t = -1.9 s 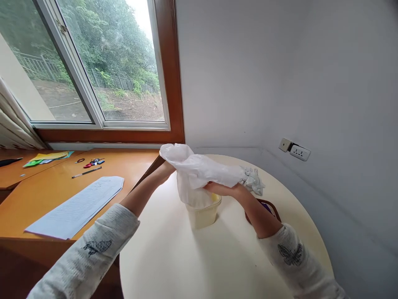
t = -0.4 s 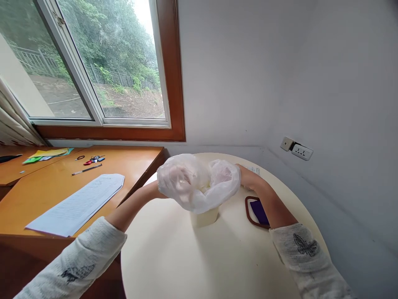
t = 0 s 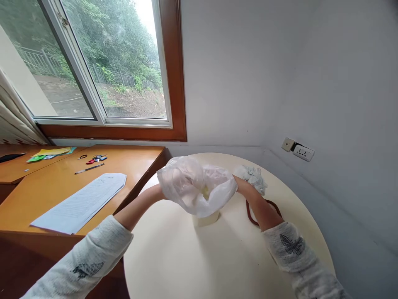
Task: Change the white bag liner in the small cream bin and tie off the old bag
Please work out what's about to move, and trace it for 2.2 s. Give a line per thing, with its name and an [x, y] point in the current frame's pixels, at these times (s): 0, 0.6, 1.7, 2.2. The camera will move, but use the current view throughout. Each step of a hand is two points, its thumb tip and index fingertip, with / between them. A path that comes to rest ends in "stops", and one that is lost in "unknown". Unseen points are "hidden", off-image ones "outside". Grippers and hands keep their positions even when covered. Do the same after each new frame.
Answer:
left hand: [188, 196]/[190, 185] [181, 173]/[181, 171] [165, 168]/[164, 175] [169, 170]/[170, 171]

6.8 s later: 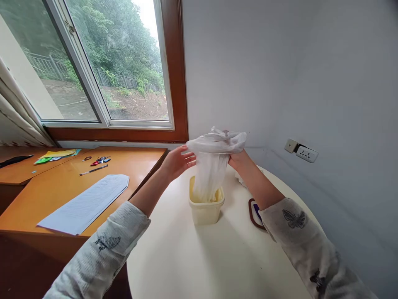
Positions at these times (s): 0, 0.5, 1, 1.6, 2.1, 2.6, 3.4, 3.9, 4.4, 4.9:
white plastic bag liner: [213, 158] [213, 172] [212, 182] [209, 190] [204, 188] [201, 192] [207, 204] [206, 209] stops
small cream bin: [206, 205] [206, 205] [206, 205] [206, 205] [206, 205] [206, 205] [206, 205] [206, 205] [206, 205] [201, 213]
left hand: [188, 147]/[193, 146] [181, 154]/[175, 162] [205, 173]/[203, 167] [174, 171]/[176, 169] [180, 173]/[183, 167] unknown
right hand: [220, 140]/[222, 138] [226, 169]/[224, 165] [219, 185]/[213, 179] [253, 187]/[246, 182] [235, 174]/[229, 172] [233, 189]/[227, 187] [222, 194]/[223, 196] [222, 186]/[229, 200] [217, 187]/[218, 178] [219, 181]/[216, 180]

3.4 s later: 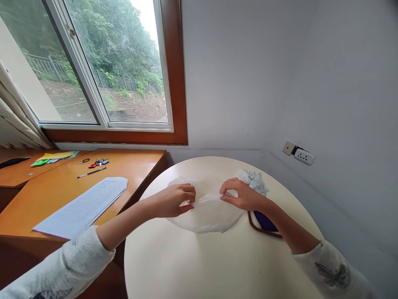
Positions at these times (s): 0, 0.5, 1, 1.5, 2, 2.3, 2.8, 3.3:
white plastic bag liner: [206, 208] [205, 212] [206, 212] [204, 212] [205, 218] [205, 222] [208, 230] [210, 239]
small cream bin: [205, 209] [205, 209] [205, 209] [203, 210] [206, 215] [206, 218] [209, 225] [209, 225]
left hand: [193, 206]/[193, 209] [190, 200]/[186, 209] [194, 187]/[191, 181] [188, 184]/[198, 181] [188, 192]/[204, 195] [194, 197]/[205, 200] [191, 202]/[193, 196] [208, 235]/[202, 237]
right hand: [222, 198]/[223, 200] [222, 190]/[228, 204] [217, 190]/[218, 181] [218, 183]/[215, 183] [221, 187]/[216, 192] [220, 192]/[213, 201] [235, 183]/[233, 180] [226, 197]/[217, 198]

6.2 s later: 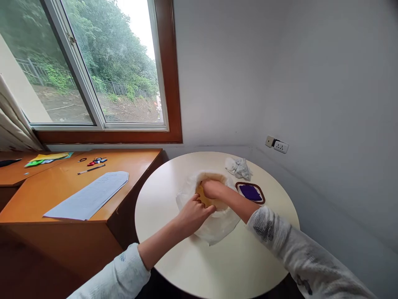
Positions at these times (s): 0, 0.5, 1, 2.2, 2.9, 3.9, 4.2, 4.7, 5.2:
white plastic bag liner: [213, 214] [211, 214] [213, 214] [213, 204] [205, 207] [202, 209] [200, 210] [199, 209] [195, 209]
small cream bin: [211, 202] [211, 202] [211, 202] [210, 193] [207, 194] [204, 195] stops
left hand: [204, 211]/[210, 213] [205, 214]/[212, 214] [201, 211]/[211, 210] [192, 195]/[189, 177] [203, 170]/[203, 165] [204, 172]/[201, 175] [200, 184]/[200, 173] [204, 175]/[205, 176] [195, 182]/[195, 180]

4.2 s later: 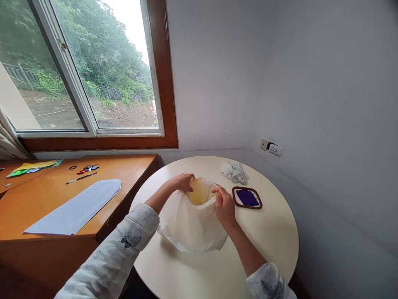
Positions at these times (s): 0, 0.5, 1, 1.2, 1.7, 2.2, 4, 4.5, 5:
small cream bin: [200, 203] [198, 204] [198, 204] [198, 204] [198, 209] [198, 189] stops
left hand: [195, 191]/[196, 180] [199, 182]/[201, 183] [190, 189]/[190, 187] [191, 182]/[191, 178] [191, 216]/[191, 186] [177, 201]/[175, 180] [197, 218]/[196, 222] stops
right hand: [220, 194]/[211, 193] [218, 195]/[209, 195] [218, 195]/[210, 195] [217, 193]/[210, 189] [213, 208]/[210, 188] [221, 206]/[217, 190] [186, 184]/[187, 180] unknown

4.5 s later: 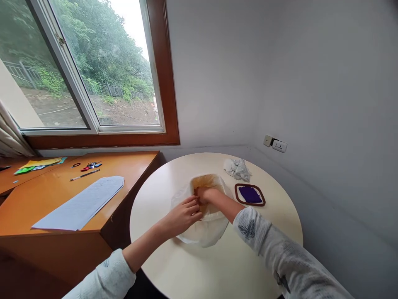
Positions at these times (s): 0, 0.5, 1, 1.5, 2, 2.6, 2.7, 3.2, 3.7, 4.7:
white plastic bag liner: [203, 218] [203, 216] [203, 210] [201, 195] stops
brown bin rim ring: [250, 194] [250, 194] [250, 194] [250, 194] [249, 193] [252, 190] [253, 190] [246, 186] [224, 150] [203, 157]
left hand: [201, 215]/[199, 219] [201, 214]/[200, 217] [200, 206]/[197, 207] [196, 192]/[194, 176] [199, 192]/[184, 173] [179, 188]/[179, 185] [178, 189]/[179, 188] [172, 185]/[174, 184] [169, 152]/[170, 151] [194, 157]/[196, 159]

